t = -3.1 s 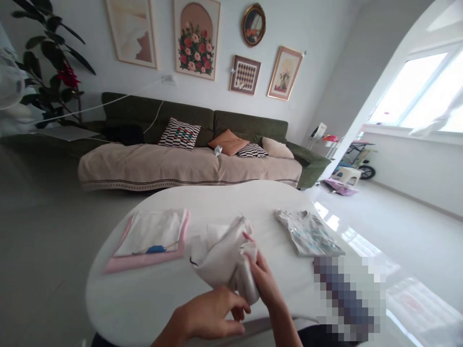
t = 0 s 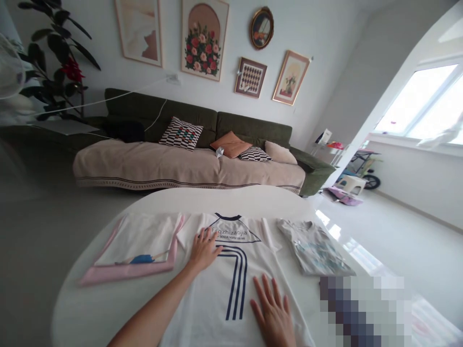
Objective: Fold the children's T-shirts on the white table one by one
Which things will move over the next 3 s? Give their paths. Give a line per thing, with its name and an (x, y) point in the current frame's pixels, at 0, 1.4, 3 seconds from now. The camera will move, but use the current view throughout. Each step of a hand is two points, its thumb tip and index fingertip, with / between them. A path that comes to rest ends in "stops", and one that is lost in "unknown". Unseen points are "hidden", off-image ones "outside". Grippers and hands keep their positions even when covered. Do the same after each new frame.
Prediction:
left hand: (221, 248)/(218, 234) (223, 244)/(218, 230) (202, 235)/(202, 224)
right hand: (254, 304)/(257, 283) (344, 335)/(353, 322) unknown

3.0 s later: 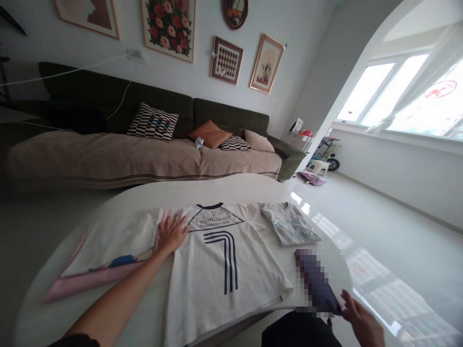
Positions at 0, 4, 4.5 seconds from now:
white jersey T-shirt with navy collar and number 7: (223, 258) (234, 258) (232, 253)
left hand: (187, 227)/(186, 217) (213, 226)/(209, 216) (218, 225)/(215, 215)

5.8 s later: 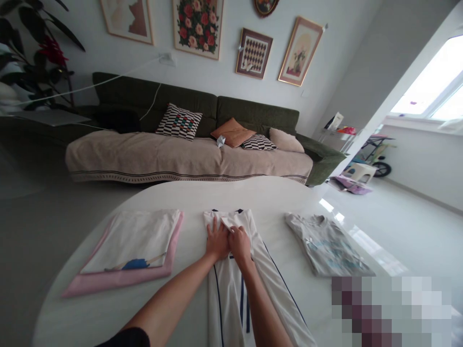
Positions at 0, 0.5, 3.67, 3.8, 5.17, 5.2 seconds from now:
white jersey T-shirt with navy collar and number 7: (242, 280) (245, 286) hidden (244, 309) (255, 256) (255, 261)
right hand: (235, 234)/(229, 231) (289, 324)/(291, 326) unknown

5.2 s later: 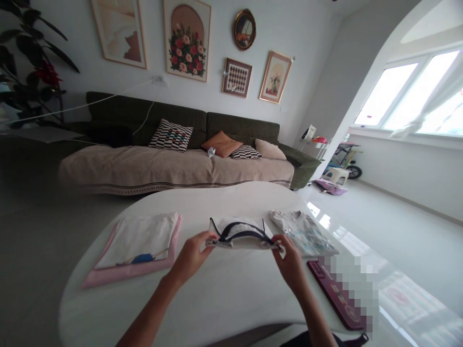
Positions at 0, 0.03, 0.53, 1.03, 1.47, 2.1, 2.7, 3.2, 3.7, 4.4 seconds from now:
white jersey T-shirt with navy collar and number 7: (242, 237) (243, 242) (237, 267) (244, 310) (251, 313) (264, 307) (329, 236) (307, 226) (309, 235) (309, 235)
white T-shirt with blue cartoon print: (139, 240) (139, 240) (139, 240) (139, 240) (139, 240) (139, 240) (139, 240) (139, 240) (139, 240) (164, 241)
left hand: (213, 251)/(219, 243) (211, 261)/(220, 253) (224, 247)/(230, 245) outside/(270, 340) (236, 310)/(236, 280) (230, 315)/(235, 303) (300, 235)/(294, 220) (294, 244)/(289, 240) (202, 243)/(205, 238) (186, 255)/(190, 255)
right hand: (276, 249)/(271, 244) (276, 259)/(270, 253) (198, 306)/(197, 284) (244, 320)/(245, 299) (268, 301)/(271, 284) (283, 316)/(282, 316) (341, 235)/(338, 234) (316, 233)/(318, 225) (297, 252)/(287, 248) (267, 284)/(268, 274)

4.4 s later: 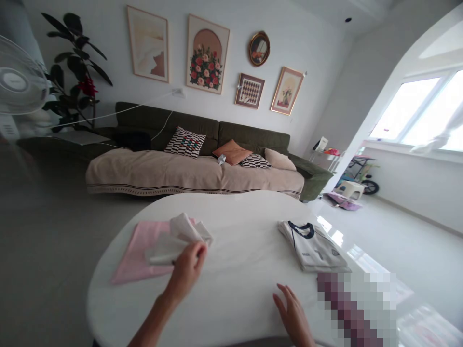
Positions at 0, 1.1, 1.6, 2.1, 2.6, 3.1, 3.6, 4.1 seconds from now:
white T-shirt with blue cartoon print: (179, 241) hidden (265, 314) (257, 210) (239, 270) (245, 273) (240, 269) (241, 274)

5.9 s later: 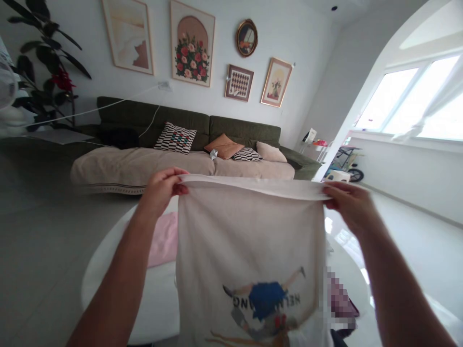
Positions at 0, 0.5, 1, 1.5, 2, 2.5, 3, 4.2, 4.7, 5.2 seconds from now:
white T-shirt with blue cartoon print: (249, 212) (242, 188) (231, 240) (236, 258) (234, 255) (230, 257) (232, 258) (233, 257) (234, 256) (235, 253)

